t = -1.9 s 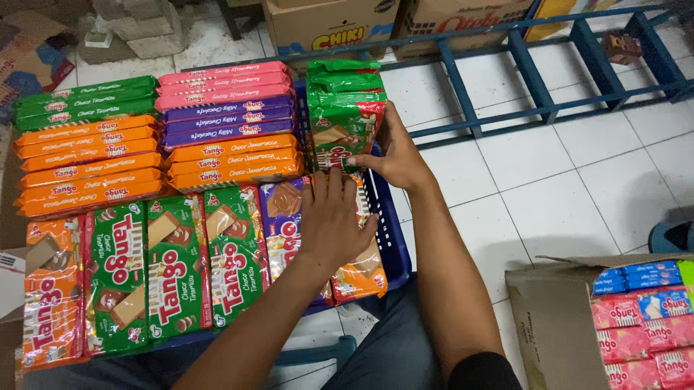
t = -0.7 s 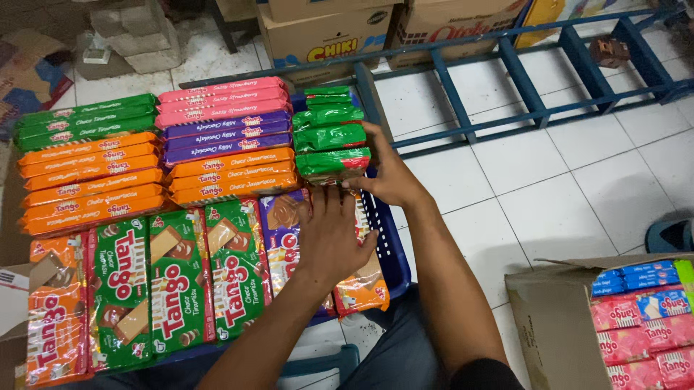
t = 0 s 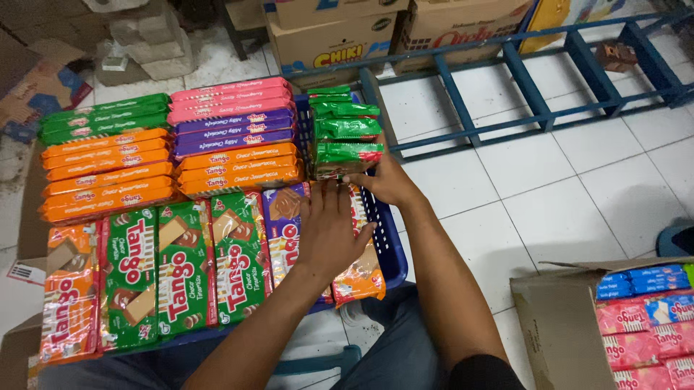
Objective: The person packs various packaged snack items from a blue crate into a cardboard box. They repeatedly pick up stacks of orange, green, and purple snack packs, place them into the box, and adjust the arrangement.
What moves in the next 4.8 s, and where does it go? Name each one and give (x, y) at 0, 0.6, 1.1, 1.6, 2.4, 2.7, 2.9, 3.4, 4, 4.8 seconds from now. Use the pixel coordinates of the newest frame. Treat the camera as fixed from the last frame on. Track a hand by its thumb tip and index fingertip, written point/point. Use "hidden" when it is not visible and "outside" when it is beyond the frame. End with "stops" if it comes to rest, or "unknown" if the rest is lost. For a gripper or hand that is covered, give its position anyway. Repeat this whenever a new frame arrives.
stack of green Tango wafer packs: (347, 146) (395, 92) (393, 93) (358, 90) (323, 176) (316, 192) (327, 222) (316, 255) (328, 246) (194, 321)
left hand: (373, 225)/(344, 185) (352, 236)/(336, 201) (365, 214)/(342, 174) (361, 218)/(336, 174) (341, 242)/(298, 174) (331, 249)/(284, 184) (358, 289)/(308, 214) (328, 277)/(299, 229) (345, 268)/(308, 222) outside
right hand: (347, 182)/(356, 138) (380, 141)/(412, 96) (397, 110)/(407, 102) (339, 119)/(370, 99) (350, 158)/(336, 171) (339, 179)/(346, 152) (348, 211)/(355, 185) (319, 246)/(342, 197) (331, 242)/(356, 196) (212, 339)/(217, 337)

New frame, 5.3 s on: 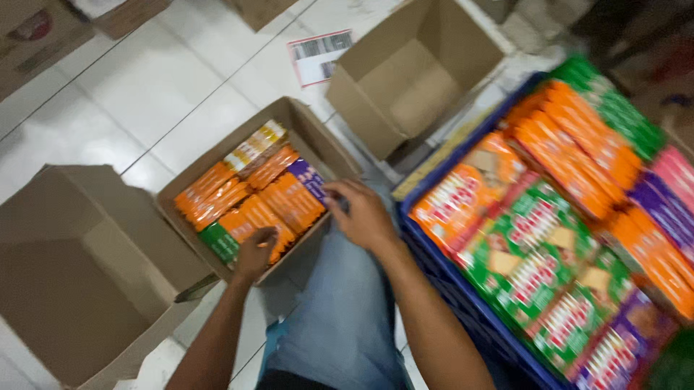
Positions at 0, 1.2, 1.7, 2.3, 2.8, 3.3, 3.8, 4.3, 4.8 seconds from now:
stack of orange Tango wafer packs: (267, 220) (276, 213) (256, 184) (545, 278) (630, 342) (647, 360) (637, 355) stops
left hand: (276, 237)/(275, 229) (275, 228)/(293, 205) (258, 188)/(227, 165) (568, 317)/(557, 231) (664, 361)/(644, 300) outside/(678, 309) (498, 315)/(527, 292) (180, 302)/(187, 284) (240, 254)/(247, 241)
right hand: (330, 200)/(320, 186) (322, 185)/(320, 178) (333, 205)/(329, 198) outside/(604, 384) outside outside outside (311, 357)/(302, 356) (274, 229)/(268, 223)

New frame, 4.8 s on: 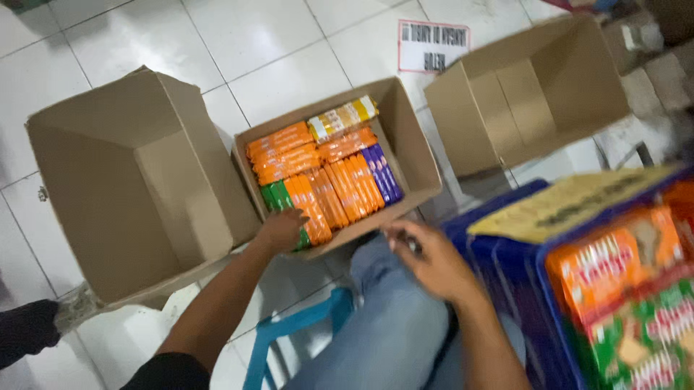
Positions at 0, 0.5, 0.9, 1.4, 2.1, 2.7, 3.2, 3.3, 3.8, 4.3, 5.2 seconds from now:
stack of orange Tango wafer packs: (309, 208) (316, 206) (335, 192) (521, 277) outside outside outside stops
stack of green Tango wafer packs: (279, 202) (279, 202) (279, 202) (279, 202) (279, 202) (279, 202) (279, 202) (279, 202) (279, 202) (279, 202) (292, 208)
left hand: (298, 233)/(306, 220) (323, 210)/(330, 206) (341, 211)/(340, 177) (561, 329)/(550, 234) outside outside outside (591, 372)/(619, 337) (387, 319)/(386, 265) (296, 225)/(297, 212) (301, 214)/(307, 210)
right hand: (392, 243)/(384, 232) (405, 264)/(392, 231) (407, 256)/(398, 223) outside outside outside outside outside (458, 354)/(456, 334) (369, 210)/(367, 194) (374, 200)/(377, 188)

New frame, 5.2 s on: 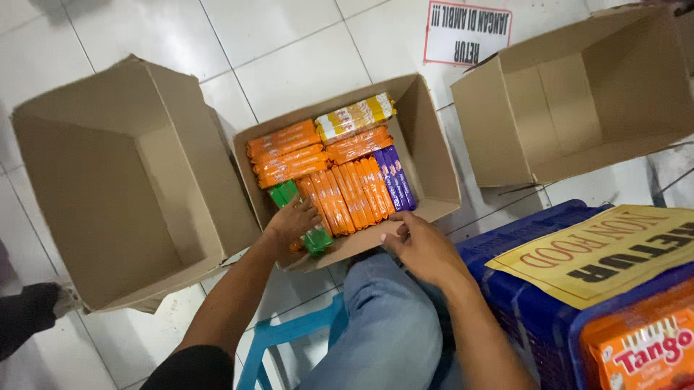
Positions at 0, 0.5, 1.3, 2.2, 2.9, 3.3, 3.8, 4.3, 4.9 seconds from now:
stack of green Tango wafer packs: (300, 217) (331, 250) outside outside outside stops
stack of orange Tango wafer packs: (291, 165) (291, 165) (291, 165) (291, 165) (291, 165) (291, 165) (291, 165) (303, 165) (325, 170)
left hand: (309, 226)/(316, 221) (332, 261)/(322, 210) outside outside outside (424, 281)/(437, 269) (303, 255)/(306, 242) (303, 194)/(305, 161) (330, 193)/(317, 163)
right hand: (386, 238)/(392, 220) (405, 283)/(407, 256) outside outside outside outside (395, 254)/(394, 236) (385, 253)/(380, 224) (400, 245)/(397, 217)

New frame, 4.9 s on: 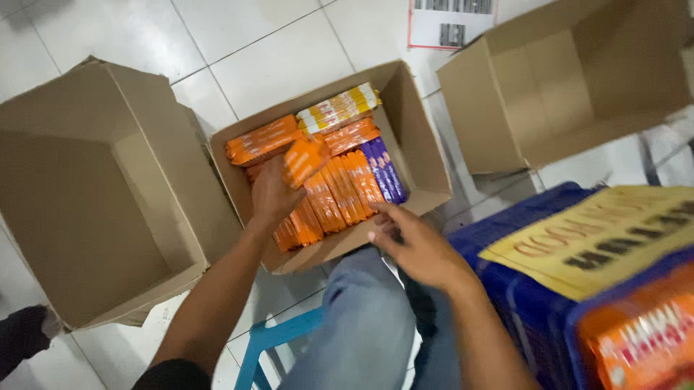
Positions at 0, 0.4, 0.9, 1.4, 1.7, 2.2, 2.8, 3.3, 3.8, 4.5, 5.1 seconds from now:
stack of orange Tango wafer packs: (298, 165) (361, 208) outside outside outside outside stops
stack of yellow Tango wafer packs: (338, 108) (338, 108) (338, 108) (338, 108) (338, 108) (338, 108) (338, 108) (338, 108) (347, 111) (402, 146) (692, 341)
left hand: (304, 189)/(288, 158) (361, 228)/(337, 174) outside outside outside outside/(487, 338) (347, 303)/(345, 268) (331, 161)/(312, 130) (339, 132)/(330, 107) (402, 170)/(385, 125) outside/(689, 319)
right hand: (374, 237)/(371, 208) (436, 329)/(440, 292) outside outside outside outside (346, 324)/(347, 288) (347, 255)/(333, 240) (348, 270)/(318, 238) (409, 244)/(397, 221) outside

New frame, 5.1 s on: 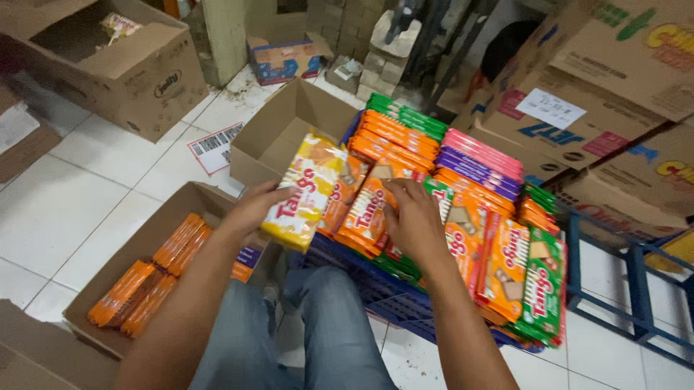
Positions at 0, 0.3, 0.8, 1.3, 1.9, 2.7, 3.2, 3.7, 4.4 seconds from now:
stack of yellow Tango wafer packs: (305, 191) (335, 185) (339, 186) (331, 184) (336, 185) (338, 194) stops
stack of orange Tango wafer packs: (121, 294) (121, 294) (121, 294) (121, 294) (121, 294) (121, 294) (121, 294) (136, 299) (154, 225)
left hand: (299, 191)/(295, 185) (341, 186)/(339, 184) (345, 190)/(338, 164) (332, 189)/(327, 174) (336, 180)/(334, 169) (197, 302)/(212, 304) (152, 305)/(142, 302) (147, 311)/(123, 298) (162, 257)/(148, 233)
right hand: (387, 209)/(383, 186) (386, 222)/(385, 201) (373, 230)/(379, 196) (462, 237)/(483, 208) (543, 290)/(566, 272) (235, 282)/(226, 279) (174, 286)/(172, 278) (170, 286)/(162, 292) (178, 243)/(191, 208)

